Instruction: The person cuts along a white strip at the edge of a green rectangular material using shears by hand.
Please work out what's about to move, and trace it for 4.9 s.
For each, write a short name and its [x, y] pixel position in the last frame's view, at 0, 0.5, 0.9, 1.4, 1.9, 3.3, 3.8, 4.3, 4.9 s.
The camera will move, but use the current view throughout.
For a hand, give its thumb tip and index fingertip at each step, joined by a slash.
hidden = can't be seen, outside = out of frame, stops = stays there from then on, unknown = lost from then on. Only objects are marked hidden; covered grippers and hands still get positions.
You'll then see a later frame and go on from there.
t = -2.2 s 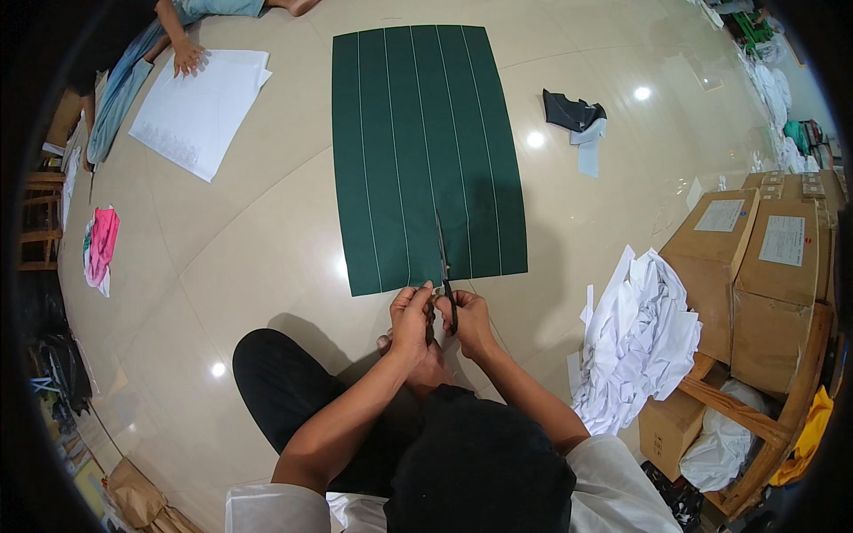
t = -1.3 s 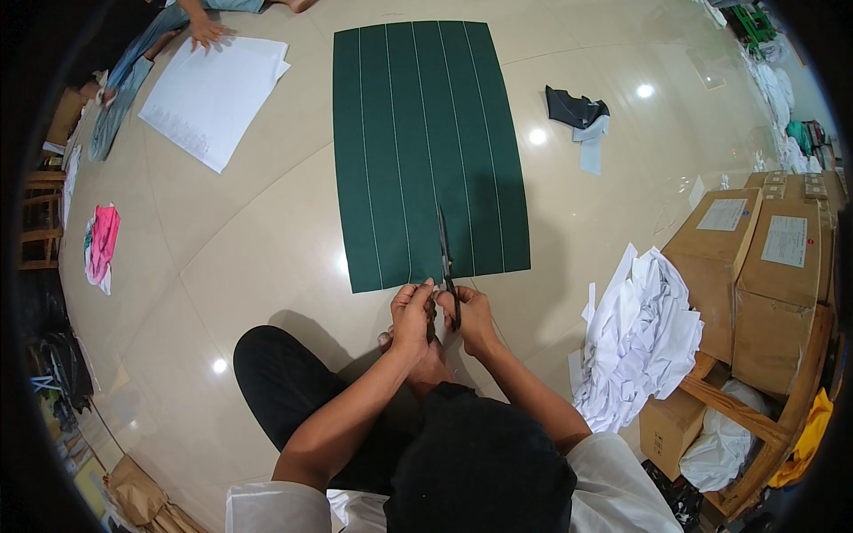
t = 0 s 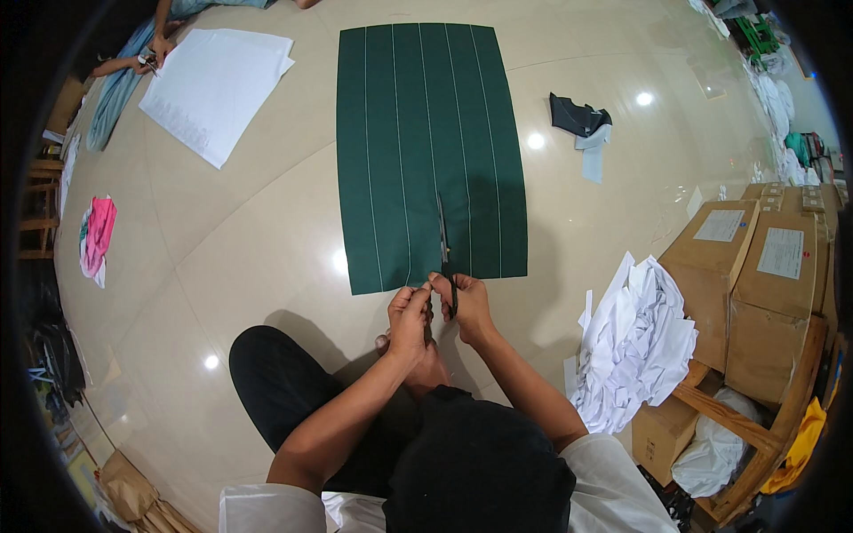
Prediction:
black-handled shears: [446, 255] [446, 255] [447, 254] [446, 244] [444, 237] [443, 221] [443, 224] [443, 218] [442, 202]
right hand: [434, 275]/[446, 293] [434, 276]/[446, 293] [435, 276]/[448, 294] [435, 262]/[448, 285] [432, 256]/[445, 276] [430, 239]/[443, 259] [430, 244]/[441, 258] [432, 236]/[445, 254] [428, 221]/[444, 238]

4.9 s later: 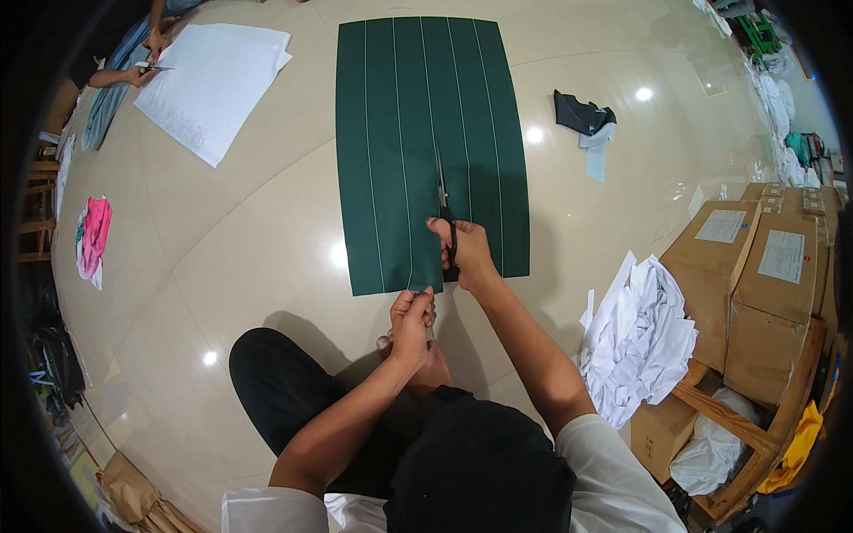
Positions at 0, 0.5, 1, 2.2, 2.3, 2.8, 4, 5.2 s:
black-handled shears: [444, 201] [442, 204] [443, 190] [441, 172] [440, 168] [439, 168] [439, 153] [439, 139]
right hand: [430, 220]/[446, 238] [430, 224]/[445, 239] [430, 210]/[445, 228] [428, 193]/[439, 209] [427, 189]/[439, 204] [427, 190]/[440, 202] [424, 172]/[436, 184] [425, 158]/[438, 170]

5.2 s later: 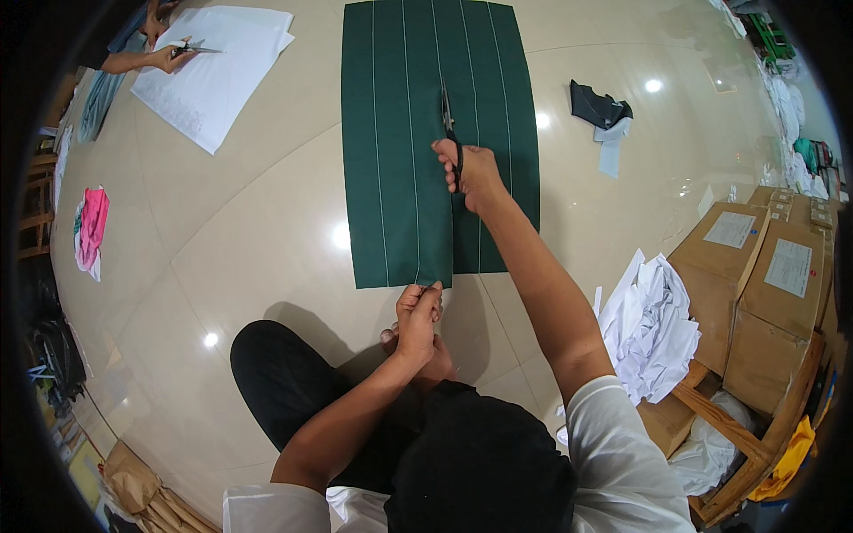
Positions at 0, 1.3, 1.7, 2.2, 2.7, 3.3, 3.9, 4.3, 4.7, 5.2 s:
black-handled shears: [449, 127] [449, 109] [446, 110] [445, 98] stops
right hand: [434, 146]/[447, 158] [437, 130]/[446, 143] [436, 127]/[447, 143] [433, 116]/[446, 129] [433, 114]/[444, 129] [431, 115]/[441, 127] [431, 119]/[441, 129] stops

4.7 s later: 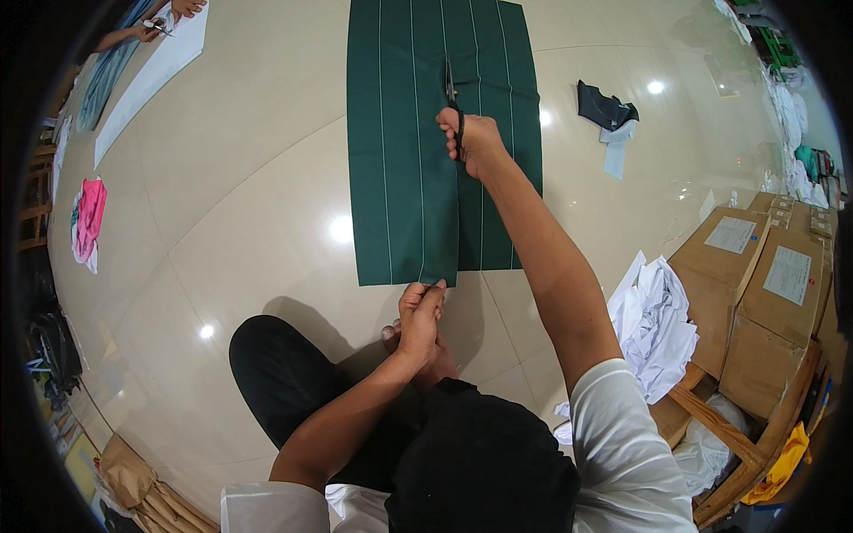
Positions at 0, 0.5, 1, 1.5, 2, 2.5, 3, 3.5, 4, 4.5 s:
black-handled shears: [452, 95] [452, 96] [451, 76] [450, 74] [451, 76] [451, 78] [452, 63] stops
right hand: [438, 118]/[448, 126] [439, 117]/[448, 127] [439, 95]/[450, 106] [439, 92]/[448, 103] [438, 96]/[446, 104] [438, 98]/[447, 106] [439, 80]/[449, 90] [437, 78]/[446, 86] stops

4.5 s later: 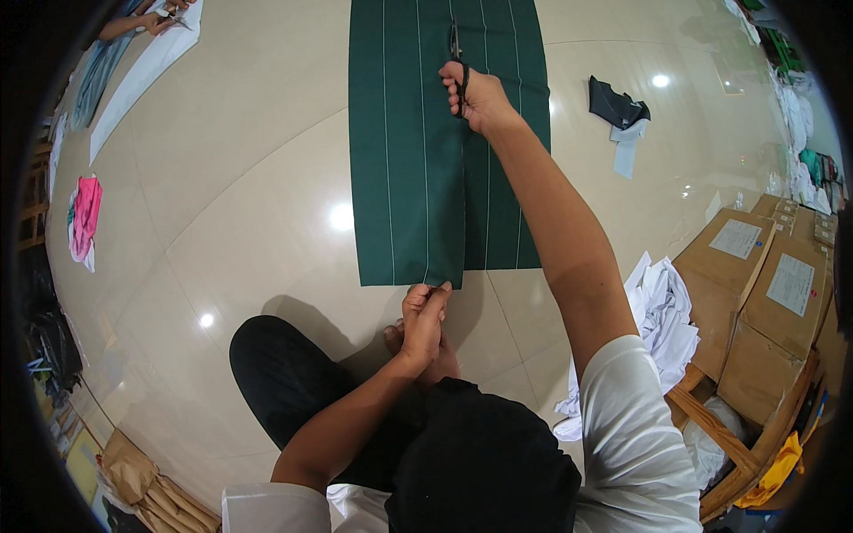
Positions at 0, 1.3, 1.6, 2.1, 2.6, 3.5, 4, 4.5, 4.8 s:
black-handled shears: [456, 53] [458, 43] [458, 42] [456, 43] [457, 33] [456, 27] stops
right hand: [441, 70]/[449, 79] [445, 61]/[453, 71] [444, 60]/[452, 70] [442, 63]/[451, 71] [443, 51]/[451, 59] [441, 46]/[449, 54] [440, 45]/[449, 52] [440, 43]/[448, 52] [439, 37]/[447, 45]

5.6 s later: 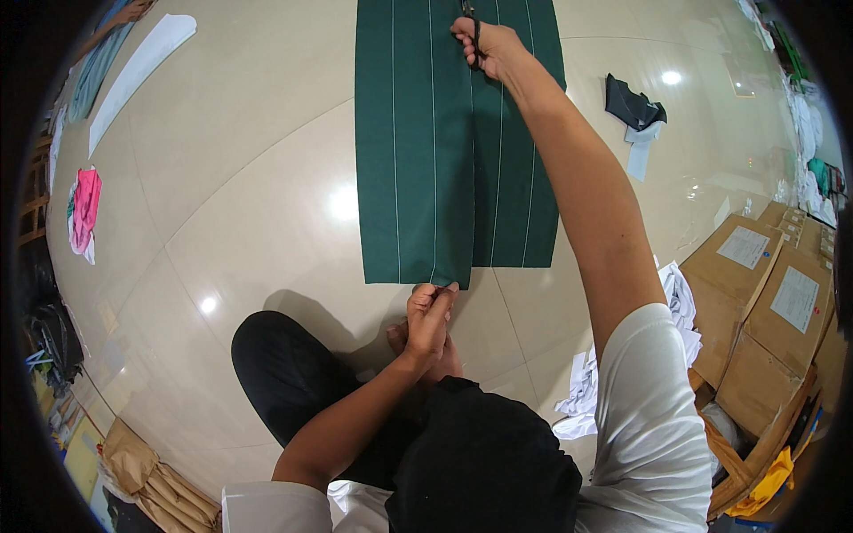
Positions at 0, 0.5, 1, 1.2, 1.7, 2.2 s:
right hand: [450, 28]/[458, 34] [453, 17]/[461, 26] [453, 16]/[461, 22] [451, 17]/[459, 24] [457, 14]/[467, 19] [456, 10]/[464, 14]

